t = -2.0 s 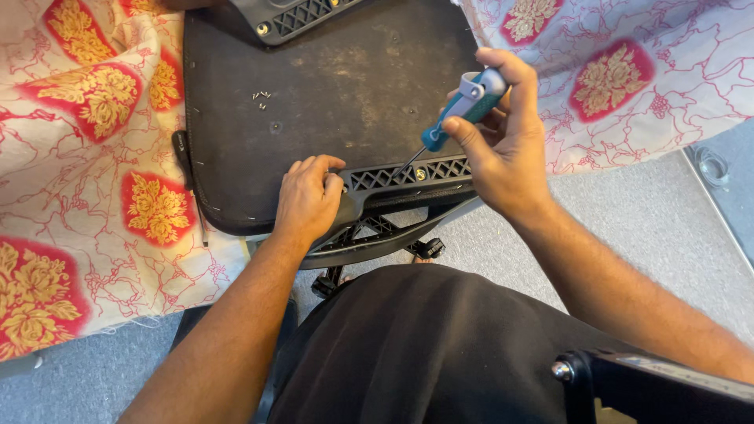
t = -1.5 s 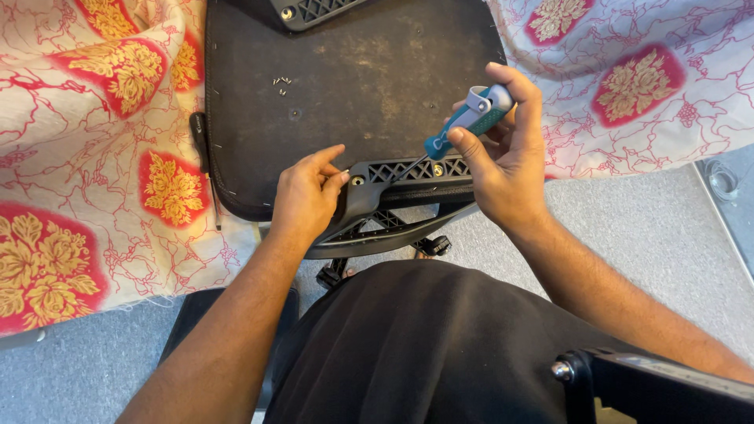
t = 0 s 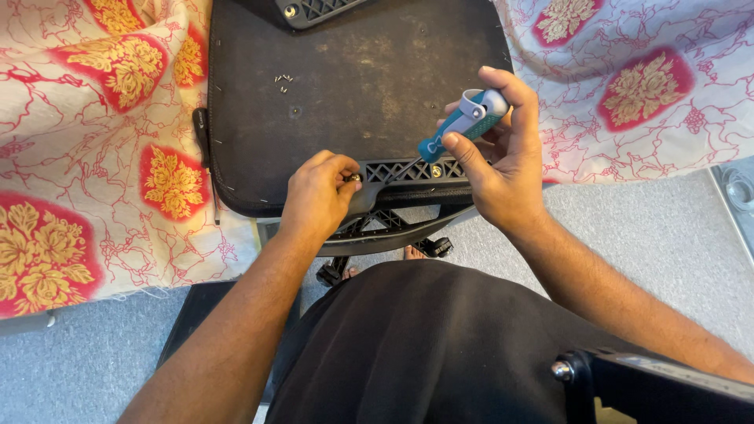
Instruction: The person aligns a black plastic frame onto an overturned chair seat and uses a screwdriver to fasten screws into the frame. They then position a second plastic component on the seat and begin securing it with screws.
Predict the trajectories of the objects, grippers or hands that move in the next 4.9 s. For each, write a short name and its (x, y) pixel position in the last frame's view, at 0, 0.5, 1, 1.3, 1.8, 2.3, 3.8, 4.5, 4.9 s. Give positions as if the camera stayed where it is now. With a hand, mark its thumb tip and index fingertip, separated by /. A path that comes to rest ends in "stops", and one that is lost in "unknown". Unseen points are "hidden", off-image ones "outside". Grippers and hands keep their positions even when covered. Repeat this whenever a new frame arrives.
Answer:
teal and grey screwdriver: (456, 130) (404, 121) (376, 119) (363, 118) (365, 115) (354, 123) (359, 122) (361, 116) (367, 124)
left hand: (360, 184)/(356, 166) (350, 185)/(347, 178) (352, 183)/(347, 176) (350, 183)/(346, 174) (351, 184)/(347, 176) (350, 182)/(348, 173) (367, 162)/(353, 154) (362, 160)/(358, 150) (370, 169)/(364, 158)
right hand: (445, 140)/(488, 82) (395, 137)/(432, 72) (362, 142)/(376, 61) (348, 133)/(353, 67) (345, 133)/(342, 68) (342, 146)/(327, 84) (353, 146)/(337, 78) (356, 136)/(354, 70) (360, 150)/(340, 87)

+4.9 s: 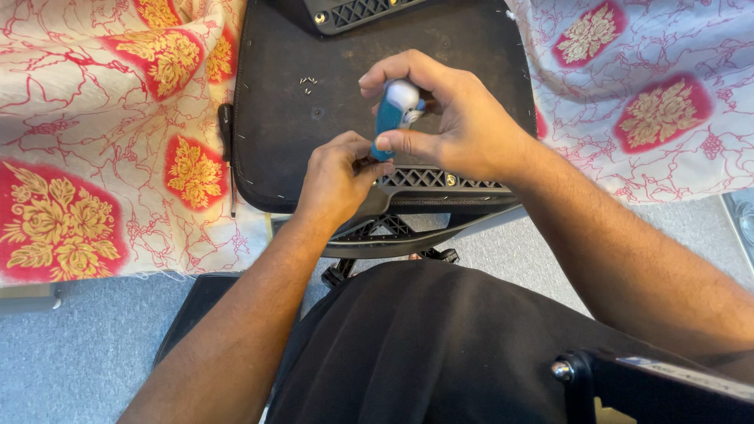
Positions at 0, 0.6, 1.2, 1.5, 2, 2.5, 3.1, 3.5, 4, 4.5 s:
teal and grey screwdriver: (391, 124) (380, 124) (384, 113) (401, 113) (397, 115) (394, 110) (374, 113) (380, 115) (389, 110) (382, 116)
left hand: (389, 168)/(384, 157) (383, 167)/(375, 157) (392, 154)/(382, 120) (400, 155)/(393, 130) (399, 151)/(391, 127) (388, 152)/(384, 123) (378, 145)/(372, 117) (381, 154)/(379, 124) stops
right hand: (384, 147)/(370, 85) (380, 141)/(379, 78) (373, 133)/(365, 69) (391, 133)/(375, 72) (393, 141)/(404, 59) (381, 139)/(371, 71) (371, 143)/(343, 71) (372, 135)/(358, 80) (377, 141)/(364, 63) (376, 141)/(354, 83)

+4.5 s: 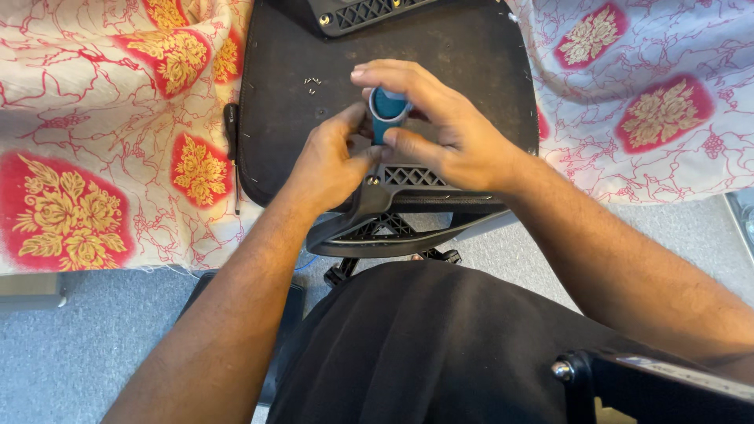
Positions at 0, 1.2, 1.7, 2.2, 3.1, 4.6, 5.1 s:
teal and grey screwdriver: (386, 117) (396, 116) (400, 113) (409, 111) (406, 123) (379, 182) (390, 184)
left hand: (387, 157)/(388, 124) (396, 154)/(394, 123) (398, 146)/(392, 114) (394, 150)/(391, 119) (401, 162)/(393, 132) (379, 216)/(376, 190) (391, 210)/(390, 189)
right hand: (381, 142)/(361, 84) (377, 134)/(378, 75) (389, 123)/(388, 53) (392, 126)/(396, 63) (395, 141)/(392, 62) (361, 220)/(345, 162) (383, 223)/(389, 166)

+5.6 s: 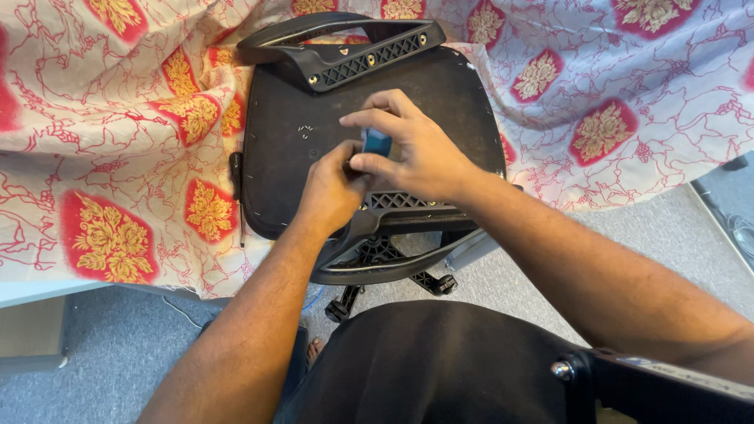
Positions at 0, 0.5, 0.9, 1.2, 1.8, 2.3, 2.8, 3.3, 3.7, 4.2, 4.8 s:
right hand: (360, 161)/(344, 124) (375, 167)/(343, 132) (365, 165)/(344, 120) (355, 156)/(345, 124) (363, 161)/(365, 116) (355, 156)/(375, 114) (349, 149)/(357, 109) (360, 154)/(354, 116) (360, 156)/(346, 115) (356, 154)/(360, 106) (359, 140)/(381, 108)

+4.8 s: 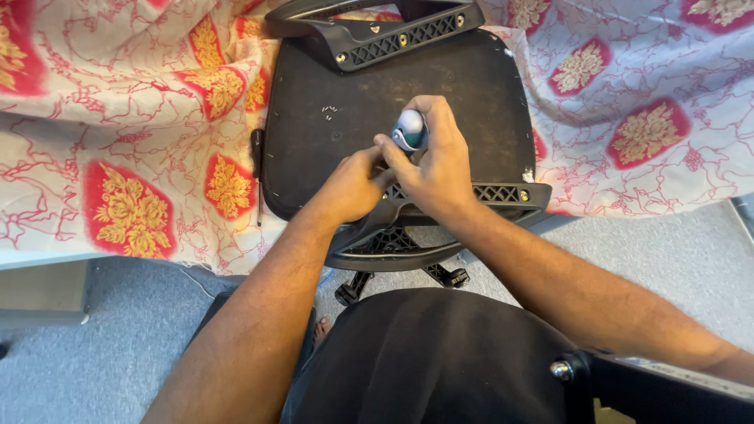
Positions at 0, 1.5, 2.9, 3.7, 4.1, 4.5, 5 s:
teal and grey screwdriver: (406, 134) (389, 139) (424, 178) (396, 184) (391, 198) (378, 195) (452, 139)
left hand: (397, 176)/(397, 161) (391, 171)/(398, 156) (380, 248)/(363, 219) (381, 250)/(363, 216) (379, 258)/(362, 204) (373, 256)/(360, 209) (382, 217)/(371, 194)
right hand: (379, 141)/(404, 108) (386, 160)/(367, 109) (418, 189)/(423, 164) (390, 190)/(406, 170) (401, 208)/(391, 198) (381, 194)/(382, 187) (460, 153)/(461, 128)

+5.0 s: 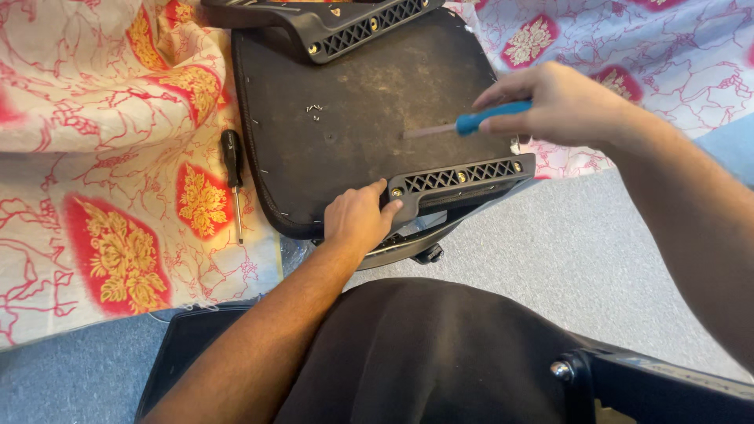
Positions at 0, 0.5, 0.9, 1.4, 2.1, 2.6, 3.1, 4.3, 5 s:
teal and grey screwdriver: (479, 120) (540, 166) (498, 140) (479, 135) (476, 137) (480, 136) (482, 134) (509, 119) (580, 68)
black plastic armrest with silver trim: (332, 15) (332, 15) (332, 15) (332, 15) (311, 18) (310, 19) (297, 16) (391, 71) (402, 87)
left hand: (400, 204)/(383, 181) (395, 187)/(378, 180) (395, 183)/(374, 181) (366, 167)/(352, 168) (264, 33)/(265, 52) (254, 3)/(251, 20) (282, 12)/(264, 21) (365, 79)/(351, 81) (368, 104)/(353, 104)
right hand: (492, 134)/(485, 109) (521, 180)/(531, 177) (486, 158)/(497, 148) (468, 151)/(475, 138) (467, 153)/(472, 140) (471, 152)/(475, 140) (473, 147)/(477, 135) (502, 135)/(521, 106) (554, 85)/(586, 62)

